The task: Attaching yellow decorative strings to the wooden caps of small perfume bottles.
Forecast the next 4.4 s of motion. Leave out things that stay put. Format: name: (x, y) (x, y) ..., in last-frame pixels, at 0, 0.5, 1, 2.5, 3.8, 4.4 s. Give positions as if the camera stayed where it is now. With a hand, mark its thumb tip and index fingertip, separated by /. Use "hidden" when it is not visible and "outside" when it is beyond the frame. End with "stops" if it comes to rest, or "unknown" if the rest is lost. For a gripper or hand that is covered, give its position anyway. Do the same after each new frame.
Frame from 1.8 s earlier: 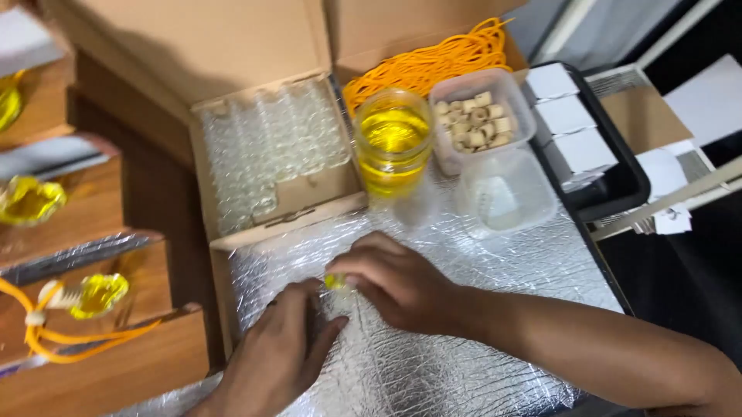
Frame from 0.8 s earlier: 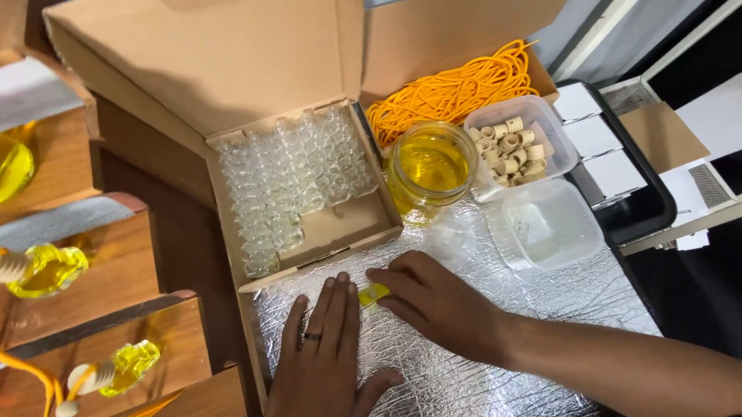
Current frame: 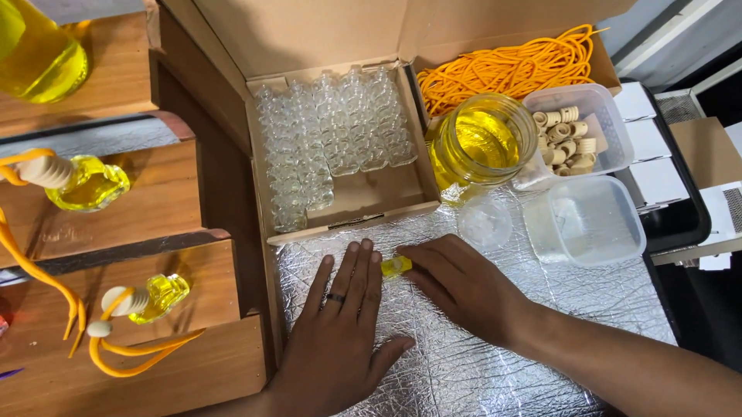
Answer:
left hand: (416, 339)/(379, 257) (415, 337)/(379, 257) (414, 337)/(380, 256) (410, 347)/(374, 270) (408, 355)/(402, 332) (413, 357)/(405, 330)
right hand: (409, 279)/(401, 250) (408, 282)/(400, 257) (408, 282)/(400, 257) (543, 132)/(538, 143) (407, 319)/(410, 313) (416, 318)/(413, 326)

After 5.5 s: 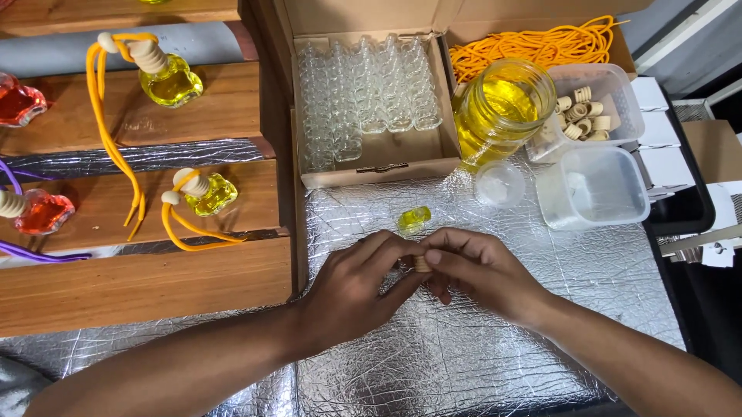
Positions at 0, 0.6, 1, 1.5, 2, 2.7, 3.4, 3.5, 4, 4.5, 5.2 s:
ribbed wooden cap: (422, 264) (421, 263) (423, 266) (436, 314) (433, 305) (432, 289) (430, 268) (419, 255) (403, 232) stops
yellow-orange string: hidden hidden hidden hidden hidden outside (452, 314) (426, 364) (422, 301) (435, 308) (448, 314)
left hand: (427, 274)/(421, 251) (420, 274)/(424, 255) (423, 279)/(416, 267) (439, 321)/(432, 315) (434, 314)/(435, 305) (433, 301)/(433, 288) (432, 279)/(430, 273) (419, 267)/(421, 256) (403, 248)/(403, 234) (407, 256)/(405, 236) (408, 255)/(401, 241)
right hand: (430, 262)/(418, 268) (431, 257)/(420, 260) (483, 248)/(480, 235) (555, 31)/(551, 38) (527, 63)/(539, 56) (649, 23)/(647, 24) (455, 411)/(489, 398) (415, 336)/(428, 342) (420, 249)/(421, 246) (431, 248)/(433, 217) (437, 245)/(434, 232)

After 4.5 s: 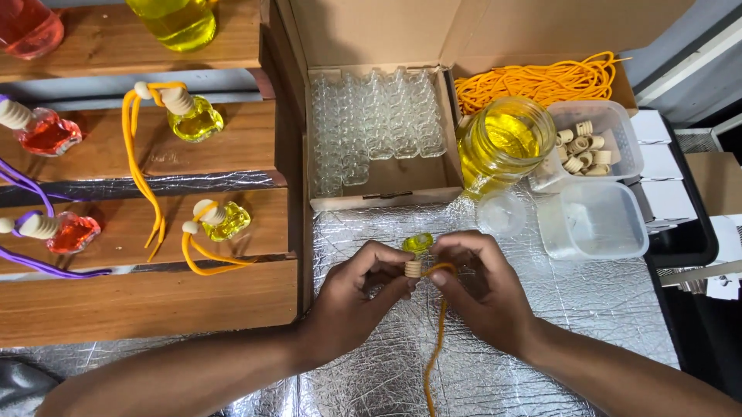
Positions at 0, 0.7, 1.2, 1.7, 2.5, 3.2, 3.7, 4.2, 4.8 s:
ribbed wooden cap: (413, 269) (410, 267) (404, 261) (408, 274) (411, 279) (411, 272) (408, 274) (414, 281) (414, 284)
yellow-orange string: (438, 336) (450, 343) (442, 354) (447, 350) (444, 354) (447, 356) (453, 358) stops
left hand: (412, 285)/(411, 266) (413, 284)/(406, 271) (408, 274)/(404, 266) (411, 286)/(405, 274) (421, 294)/(410, 282) (418, 291)/(413, 268) (411, 288)/(408, 271) (417, 298)/(409, 285) (422, 300)/(420, 277)
right hand: (435, 278)/(438, 247) (441, 274)/(438, 261) (435, 293)/(419, 279) (432, 286)/(430, 269) (427, 289)/(417, 272) (431, 286)/(428, 272) (428, 290)/(423, 277) (428, 286)/(427, 277) (424, 293)/(426, 278)

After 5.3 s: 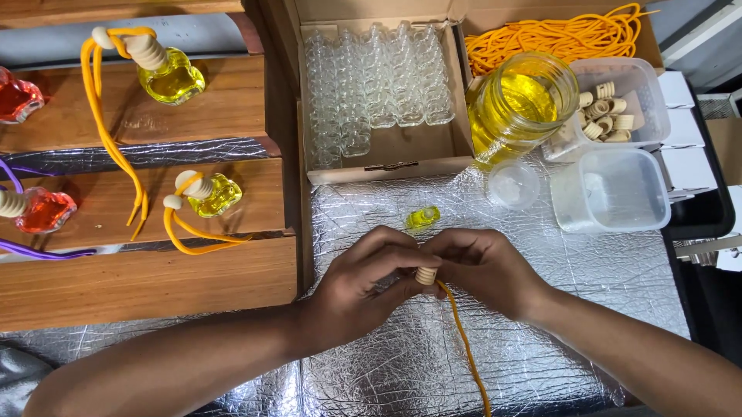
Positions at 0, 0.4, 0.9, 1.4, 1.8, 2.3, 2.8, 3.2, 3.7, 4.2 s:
ribbed wooden cap: (425, 275) (429, 269) (426, 271) (430, 284) (429, 280) (428, 271) (424, 258) (426, 263) (424, 258) (426, 248)
left hand: (427, 287)/(435, 257) (426, 281)/(432, 253) (430, 290)/(436, 259) (430, 293)/(431, 279) (431, 289)/(433, 267) (433, 287)/(428, 265) (423, 275)/(429, 249) (424, 274)/(427, 253) (429, 281)/(430, 249) (424, 265)/(422, 252)
right hand: (425, 270)/(414, 264) (436, 263)/(425, 261) (438, 261)/(424, 262) (431, 266)/(419, 272) (433, 262)/(425, 277) (438, 259)/(425, 264) (436, 259)/(427, 248) (436, 266)/(421, 256) (432, 263)/(421, 249) (432, 263)/(422, 246)

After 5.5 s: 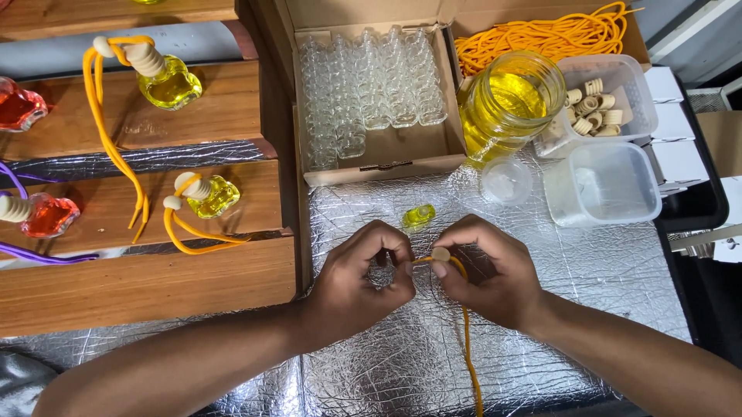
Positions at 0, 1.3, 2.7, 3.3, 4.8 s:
ribbed wooden cap: (441, 255) (447, 246) (417, 261) (421, 259) (424, 250)
left hand: (406, 269)/(406, 265) (395, 262)/(395, 268) (422, 265)/(409, 261) (410, 254)/(419, 249) (414, 258)/(415, 272)
right hand: (434, 268)/(437, 252) (441, 256)/(442, 246) (419, 270)/(417, 250) (421, 268)/(420, 249) (432, 261)/(424, 247)

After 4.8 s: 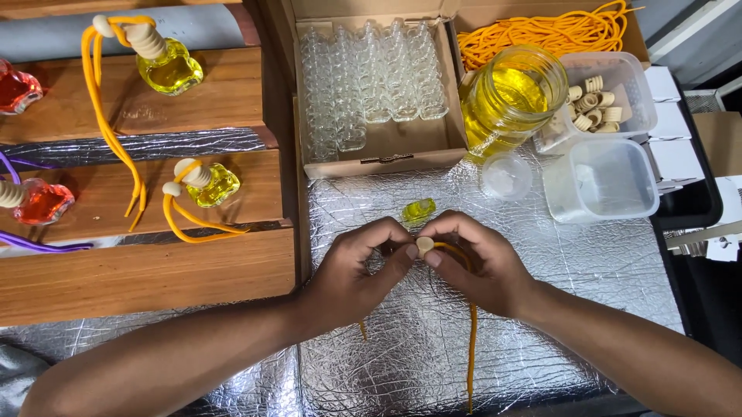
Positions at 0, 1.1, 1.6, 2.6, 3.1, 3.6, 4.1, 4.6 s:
ribbed wooden cap: (424, 244) (419, 269) (419, 273) (436, 235) (445, 215) (436, 230) (424, 246) (432, 241)
yellow-orange string: (473, 313) (447, 273) (444, 301) (432, 271) (432, 272) (437, 277) (434, 288) (444, 289)
left hand: (416, 250)/(416, 265) (399, 250)/(428, 205) (416, 270)/(444, 226) (418, 262)/(415, 244) (426, 279)/(459, 277) (392, 234)/(415, 230) (414, 239)/(418, 232) (421, 239)/(428, 225)
right hand: (432, 255)/(424, 241) (421, 281)/(408, 256) (423, 284)/(410, 268) (445, 235)/(433, 224) (454, 220)/(449, 211) (444, 230)/(435, 222) (431, 252)/(425, 243) (437, 237)/(429, 228)

